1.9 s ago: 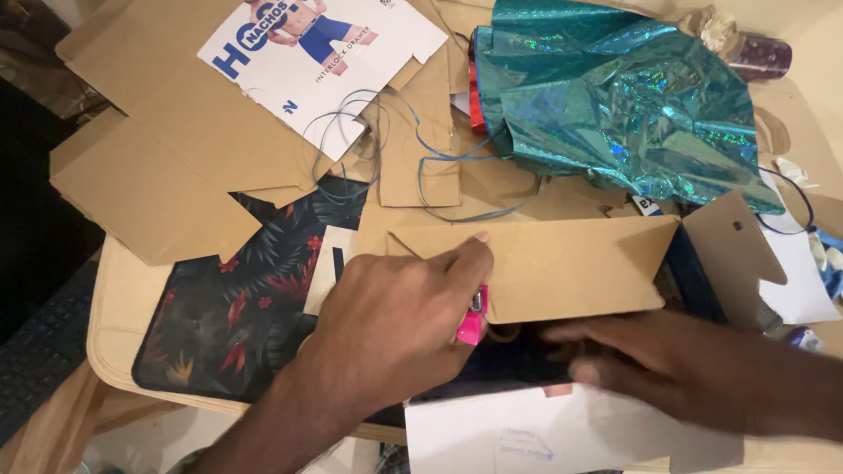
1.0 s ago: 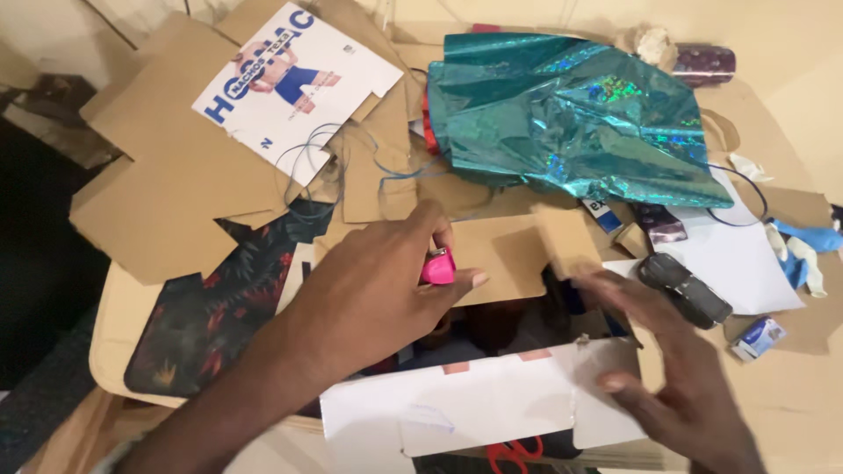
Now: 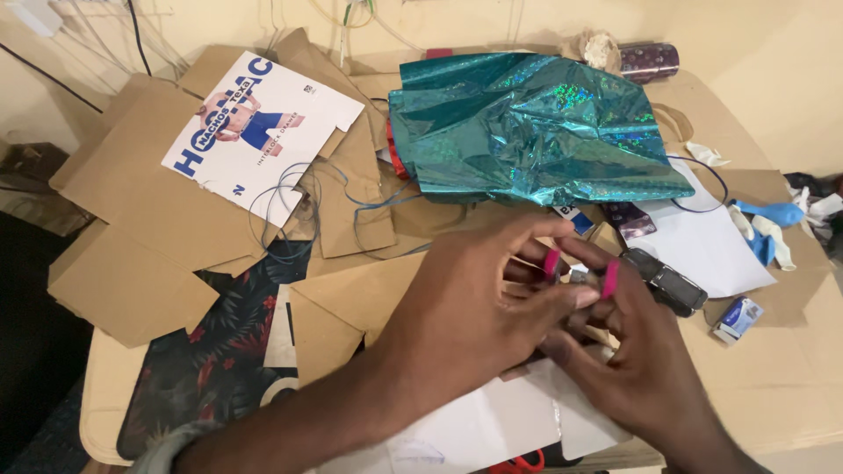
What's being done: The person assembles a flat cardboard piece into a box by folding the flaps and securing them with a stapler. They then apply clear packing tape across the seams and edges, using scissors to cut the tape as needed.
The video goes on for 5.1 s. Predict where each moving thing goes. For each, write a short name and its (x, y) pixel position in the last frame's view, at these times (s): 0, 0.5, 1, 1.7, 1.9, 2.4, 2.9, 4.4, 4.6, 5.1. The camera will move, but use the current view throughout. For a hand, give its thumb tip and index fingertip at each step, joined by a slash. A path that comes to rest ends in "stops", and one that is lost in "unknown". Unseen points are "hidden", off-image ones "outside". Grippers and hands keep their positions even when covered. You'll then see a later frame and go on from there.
brown cardboard box with white-lined lid: (461, 362) (457, 355) (440, 330) (432, 336) (428, 337) (434, 340) (439, 345) (448, 336) (455, 334) (445, 325)
pink and silver stapler: (580, 283) (597, 296) (621, 284) (531, 285) (521, 283) (490, 266) (485, 259) (658, 305) (651, 337) (564, 416)
left hand: (585, 297)/(571, 231) (472, 361)/(514, 289) (454, 325)/(468, 258) (461, 318)/(460, 253) (464, 314)/(462, 257) (463, 313)/(455, 264) (462, 318)/(454, 263) (466, 310)/(450, 226) (476, 327)/(459, 219) (388, 469)/(408, 410)
right hand: (544, 342)/(563, 248) (574, 300)/(583, 242) (631, 266)/(582, 256) (530, 304)/(520, 249) (508, 298)/(507, 247) (493, 290)/(483, 245) (490, 273)/(491, 256) (639, 324)/(649, 255) (654, 376)/(655, 309) (580, 435)/(564, 402)

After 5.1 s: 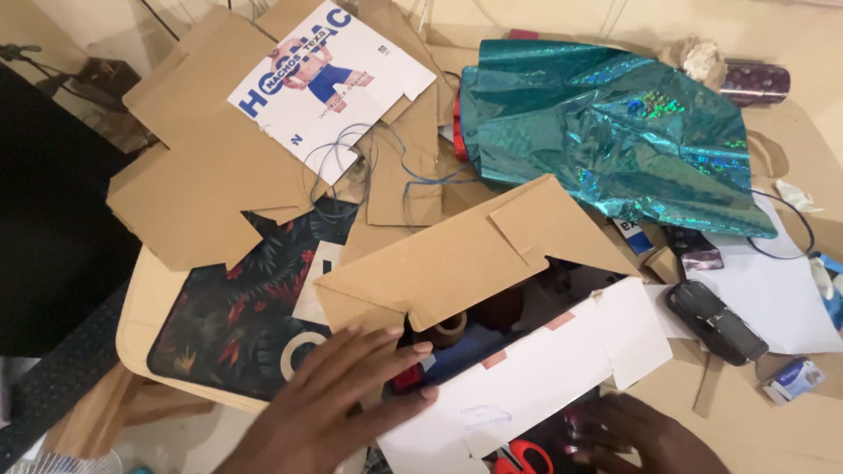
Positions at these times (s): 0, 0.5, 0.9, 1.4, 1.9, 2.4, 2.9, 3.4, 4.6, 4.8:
brown cardboard box with white-lined lid: (487, 316) (492, 319) (471, 290) (451, 288) (471, 291) (462, 289) (460, 283) (469, 293) (481, 265) (479, 263)
pink and silver stapler: (580, 432) (573, 410) (573, 409) (573, 409) (573, 409) (573, 409) (573, 409) (573, 409) (563, 398) (557, 396)
left hand: (405, 445)/(434, 392) (394, 465)/(414, 400) (357, 352)/(335, 271) (371, 379)/(305, 248) (365, 301)/(333, 252) (371, 312)/(361, 273) (404, 342)/(388, 312) (392, 334)/(397, 312) (533, 355)/(564, 254) (531, 354)/(560, 254)
right hand: (592, 455)/(582, 417) (582, 418)/(587, 378) (603, 389)/(611, 337) (682, 275)/(688, 228) (610, 233)/(616, 235) (492, 393)/(472, 336) (465, 379)/(440, 341) (603, 314)/(614, 262) (580, 409)/(573, 377) (582, 418)/(561, 390)

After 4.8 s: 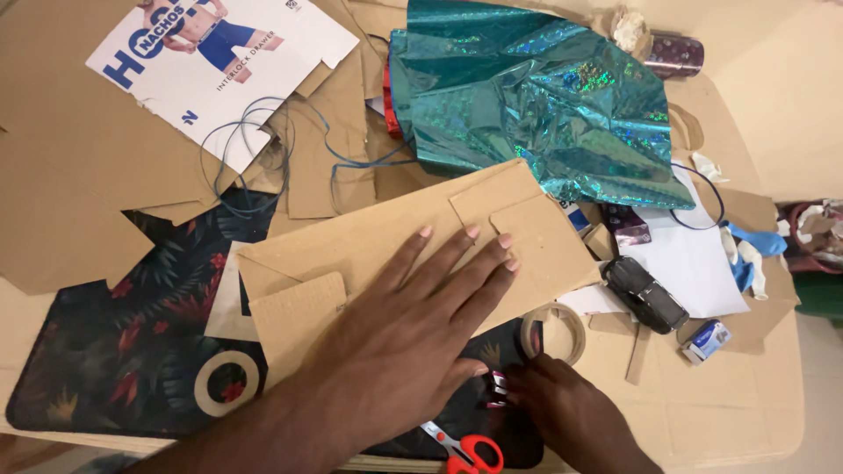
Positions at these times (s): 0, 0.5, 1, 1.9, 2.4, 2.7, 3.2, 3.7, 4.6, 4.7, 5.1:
brown cardboard box with white-lined lid: (419, 276) (414, 281) (419, 279) (378, 329) (404, 323) (410, 336) (400, 332) (382, 345) (404, 341) stops
pink and silver stapler: (503, 390) (517, 407) (513, 410) (650, 392) (626, 355) (607, 364) (611, 355) (655, 358) (557, 333) (553, 315) (541, 294)
left hand: (482, 374)/(509, 263) (489, 365)/(508, 260) (489, 350)/(474, 199) (395, 425)/(478, 304) (403, 414)/(490, 295) (440, 415)/(509, 299) (436, 415)/(497, 304) (455, 448)/(502, 304) (555, 348)/(544, 312) (553, 316)/(559, 284) (536, 290)/(545, 267)
right hand: (528, 406)/(506, 380) (538, 417)/(510, 391) (526, 417)/(514, 392) (639, 400)/(641, 377) (618, 373)/(617, 336) (599, 374)/(605, 347) (612, 370)/(609, 336) (648, 376)/(656, 342) (652, 405)/(704, 377) outside/(511, 430) (463, 473)/(466, 442)

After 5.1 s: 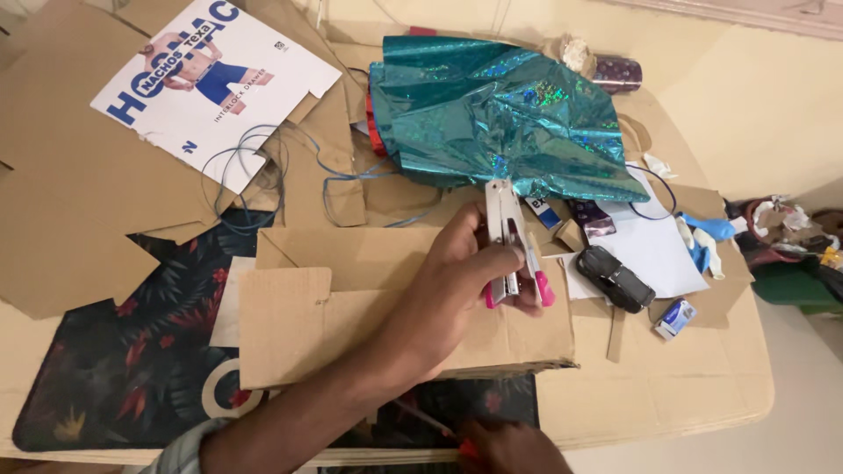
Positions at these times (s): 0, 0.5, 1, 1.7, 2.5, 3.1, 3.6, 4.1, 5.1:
pink and silver stapler: (514, 245) (506, 249) (531, 266) (567, 275) (584, 303) (551, 200) (559, 214) (593, 274) (543, 385)
red-handled scissors: (454, 436) (498, 400) (571, 342) (592, 380) (552, 350) (697, 367) (585, 355) stops
left hand: (511, 250)/(518, 235) (494, 250)/(491, 258) (526, 202)/(536, 256) (550, 205)/(563, 279) (586, 235)/(582, 310) (498, 195)/(522, 287) (500, 202)/(529, 302) (595, 299)/(564, 321) (460, 185)/(478, 269)
right hand: (469, 464)/(470, 436) (644, 408)/(635, 376) (571, 368)/(580, 369) (582, 326)/(573, 369) (589, 347)/(578, 382) (660, 319)/(644, 324) (636, 275)/(627, 242) (618, 250)/(620, 220) (682, 297)/(650, 336)

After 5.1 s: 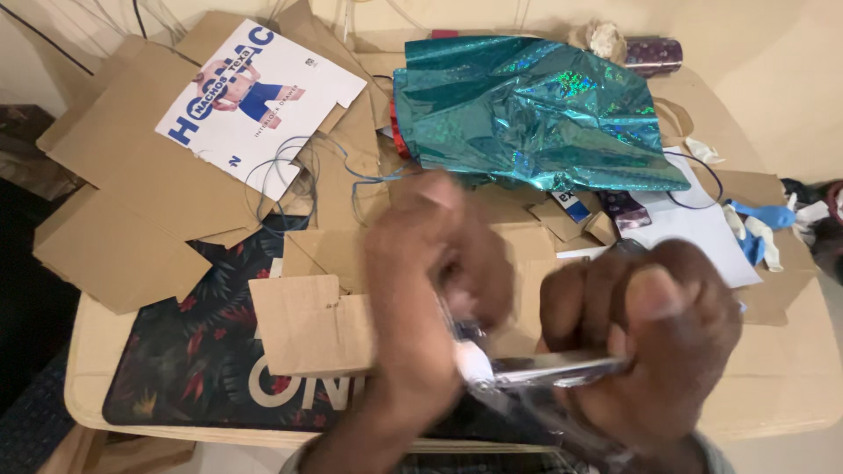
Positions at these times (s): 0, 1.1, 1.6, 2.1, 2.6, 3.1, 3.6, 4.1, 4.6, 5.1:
pink and silver stapler: (514, 373) (720, 376) (735, 347) (657, 331) (568, 272) (562, 265) (562, 257) (558, 257) (560, 258) (553, 261)
left hand: (426, 186)/(450, 263) (488, 387)/(452, 374) (499, 385)/(485, 266) (509, 366)/(501, 279) (535, 367)/(496, 293) (545, 356)/(518, 251) (543, 366)/(528, 253) (548, 365)/(528, 266) (548, 363)/(524, 273) (538, 361)/(525, 272)
right hand: (655, 288)/(637, 328) (842, 369)/(828, 384) outside/(794, 326) (676, 335)/(666, 294) (588, 289)/(572, 255) (570, 287)/(555, 260) (576, 281)/(565, 255) (574, 276)/(564, 258) (583, 275)/(565, 256) (591, 284)/(556, 263)

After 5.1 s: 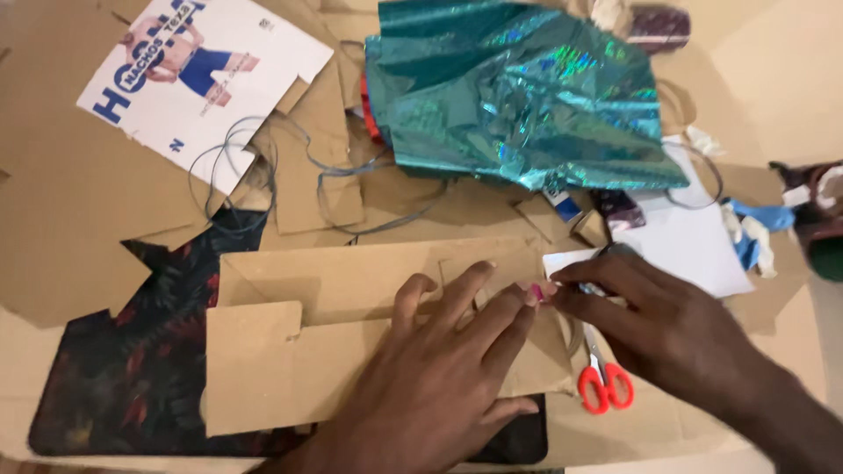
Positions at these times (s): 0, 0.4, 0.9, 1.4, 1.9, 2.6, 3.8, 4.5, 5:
brown cardboard box with white-lined lid: (386, 332) (381, 340) (382, 338) (377, 339) (381, 342) (379, 339) (419, 299) (396, 320) (385, 320)
pink and silver stapler: (551, 294) (577, 280) (604, 321) (560, 325) (557, 338) (633, 364) (501, 171) (495, 448) (441, 464)
left hand: (528, 418)/(517, 311) (540, 427)/(559, 283) (520, 431)/(509, 310) (507, 420)/(538, 325) (501, 400)/(517, 350) (477, 411)/(471, 291) (380, 448)/(356, 394) outside/(388, 425) outside/(410, 460)
right hand: (591, 318)/(553, 296) (601, 300)/(597, 264) (625, 342)/(615, 302) (593, 350)/(570, 326) (625, 384)/(573, 345) (656, 373)/(661, 318) (495, 143)/(481, 123) (529, 464)/(490, 435) (476, 468)/(430, 449)

